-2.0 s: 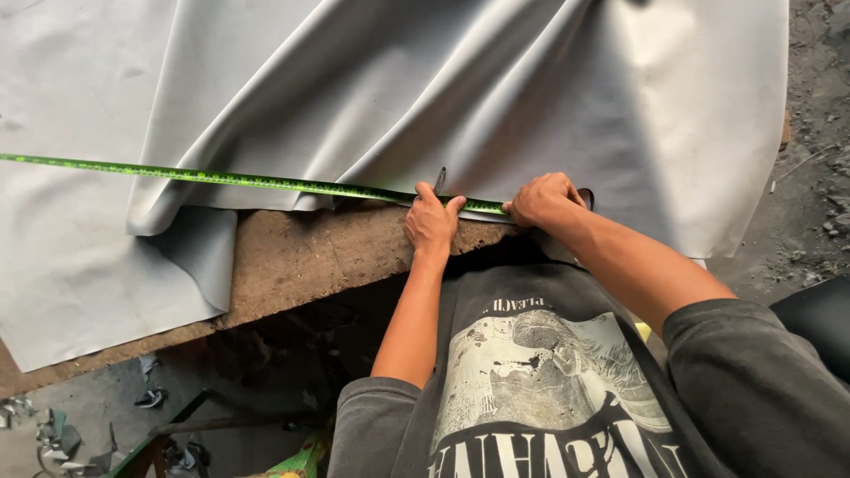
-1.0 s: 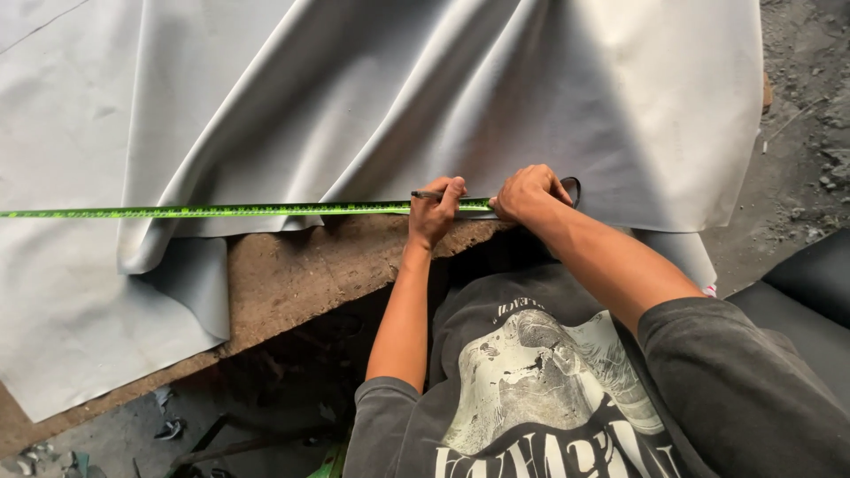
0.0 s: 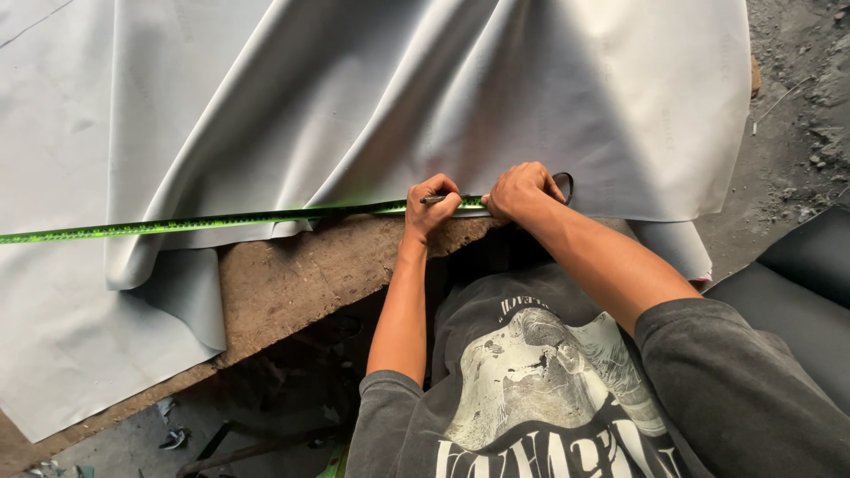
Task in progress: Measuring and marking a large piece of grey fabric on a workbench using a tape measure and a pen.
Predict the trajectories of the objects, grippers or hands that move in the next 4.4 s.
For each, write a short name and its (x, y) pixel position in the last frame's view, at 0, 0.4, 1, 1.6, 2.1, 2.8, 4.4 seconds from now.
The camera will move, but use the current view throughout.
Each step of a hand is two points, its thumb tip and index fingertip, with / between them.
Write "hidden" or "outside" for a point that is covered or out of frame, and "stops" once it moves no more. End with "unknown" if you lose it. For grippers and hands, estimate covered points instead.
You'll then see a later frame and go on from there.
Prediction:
green tape measure: (299, 214) (296, 215) (291, 215) (294, 216) (300, 213) (297, 212) (225, 307)
dark pen: (434, 199) (439, 182) (413, 181) (418, 197) (431, 198) (437, 198) (436, 277)
left hand: (454, 196)/(458, 196) (437, 170)/(455, 168) (437, 218)/(425, 170) (436, 183)/(440, 168) (459, 191)/(462, 188) (458, 191)/(461, 191) (428, 262)/(433, 256)
right hand: (487, 196)/(523, 192) (488, 197)/(524, 193) (489, 195)/(524, 195) (498, 191)/(523, 197) (485, 196)/(523, 191) (485, 197)/(523, 193) (497, 288)/(526, 267)

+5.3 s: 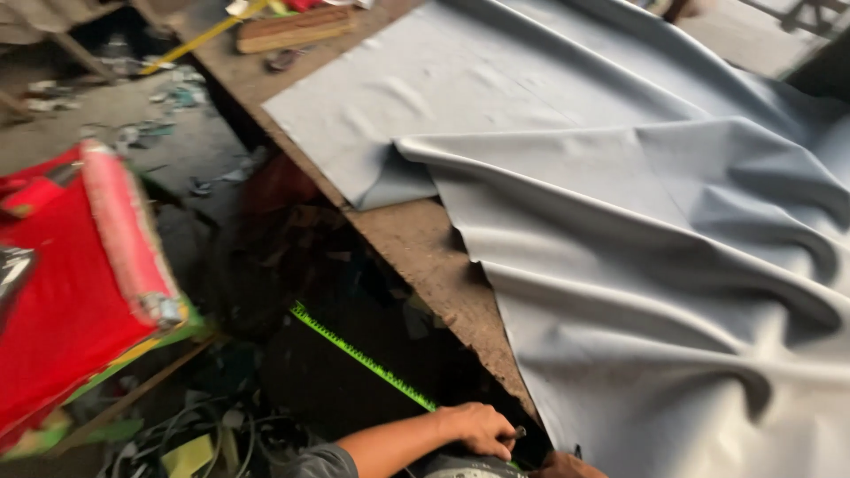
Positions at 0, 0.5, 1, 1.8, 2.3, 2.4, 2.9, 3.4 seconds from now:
green tape measure: (392, 380) (386, 424) (368, 414) (283, 364) (319, 281) (310, 248) (293, 151) (306, 121)
dark pen: (515, 434) (478, 434) (447, 426) (324, 356) (273, 287) (264, 259) (268, 168) (280, 119)
left hand: (507, 458)/(504, 454) (479, 465)/(472, 458) (456, 441)/(457, 441) (338, 362)/(335, 373) (282, 288)/(287, 292) (274, 261)/(278, 264) (279, 162)/(277, 177) (289, 122)/(285, 128)

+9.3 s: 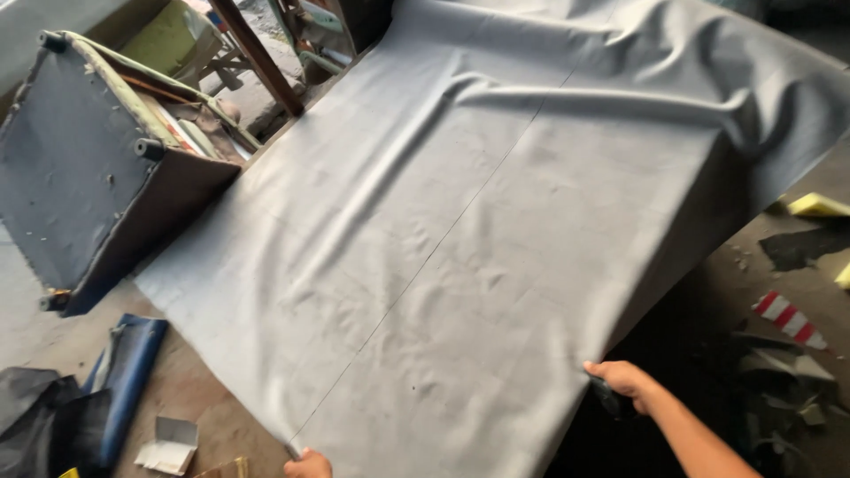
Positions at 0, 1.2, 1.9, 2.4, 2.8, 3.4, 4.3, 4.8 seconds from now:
green tape measure: (606, 394) (487, 449) outside outside outside outside outside outside
dark pen: (292, 451) outside outside outside outside outside outside outside
large grey fabric: (491, 212) (377, 354) (399, 337) (411, 344) (391, 360) stops
left hand: (302, 446)/(293, 464) outside outside outside outside outside outside outside
right hand: (585, 363)/(587, 383) (462, 473)/(494, 449) outside outside outside outside/(410, 457) (418, 413)/(438, 393) (416, 415)/(438, 395)

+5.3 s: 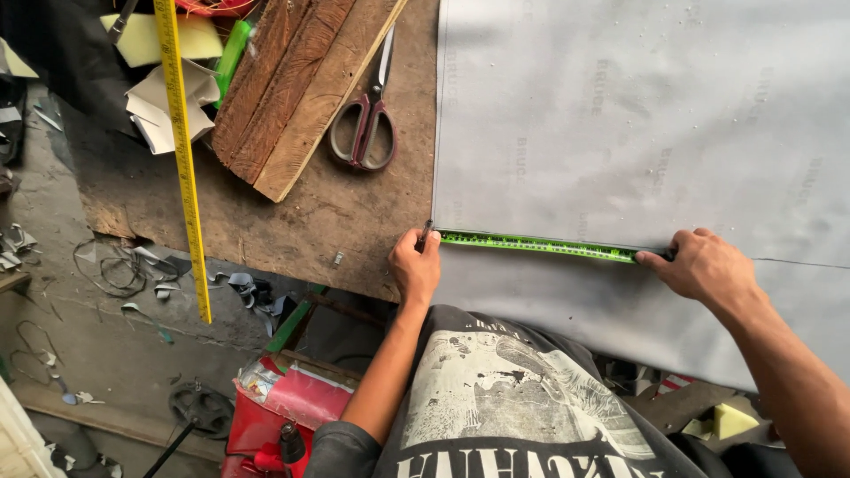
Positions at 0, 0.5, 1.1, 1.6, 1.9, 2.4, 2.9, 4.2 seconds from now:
green tape measure: (551, 247) (578, 250) (589, 248) (579, 245) (578, 242) (550, 226) (546, 218) (700, 236)
dark pen: (425, 234) (413, 231) (406, 229) (407, 227) (395, 235) (665, 224) (662, 213) (609, 201)
left hand: (433, 234)/(428, 247) (425, 232)/(420, 235) (419, 230)/(417, 241) (421, 229)/(418, 240) (412, 232)/(402, 224) (664, 235)/(637, 227) (662, 229)/(634, 217) (618, 222)/(591, 216)
right hand: (638, 252)/(678, 258) (687, 256)/(737, 273) (706, 246)/(772, 262) (703, 244)/(769, 261) (701, 242)/(755, 263) (680, 233)/(725, 236) (668, 228)/(715, 232) outside

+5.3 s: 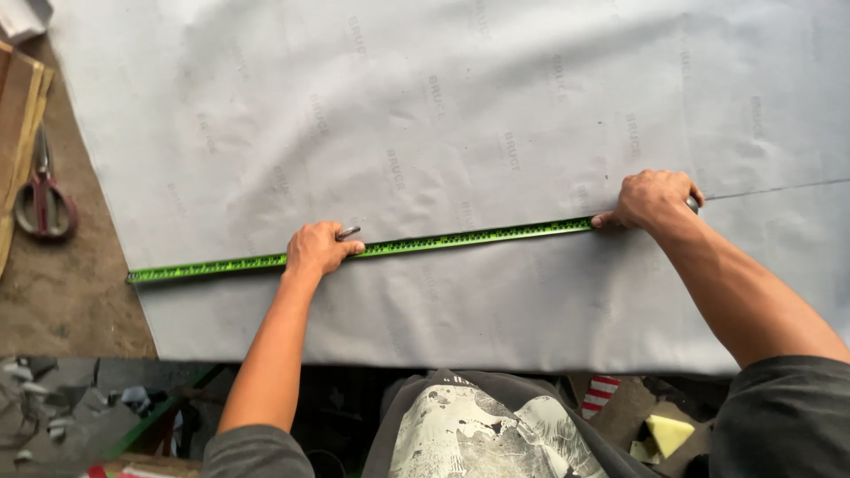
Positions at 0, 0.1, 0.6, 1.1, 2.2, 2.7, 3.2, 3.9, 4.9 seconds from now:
green tape measure: (418, 244) (416, 242) (392, 243) (396, 238) (554, 220) (550, 222) (464, 232) (525, 220) (553, 217)
dark pen: (347, 232) (345, 231) (493, 215) (527, 195) (509, 198) (506, 200) (538, 197) (688, 172) (684, 174)
left hand: (363, 245)/(338, 249) (358, 250)/(338, 252) (505, 221)/(482, 228) (550, 213)/(515, 212) (538, 219)/(501, 216) (535, 222)/(500, 219) (550, 210)/(531, 214) (705, 185)/(664, 189) (707, 185)/(662, 191)
right hand: (590, 223)/(642, 212) (592, 225)/(639, 203) (583, 219)/(630, 196) (563, 218)/(603, 195) (745, 186)/(800, 186) (731, 190)/(788, 183) (727, 185)/(765, 177) (727, 190)/(771, 179) (781, 185)/(837, 173)

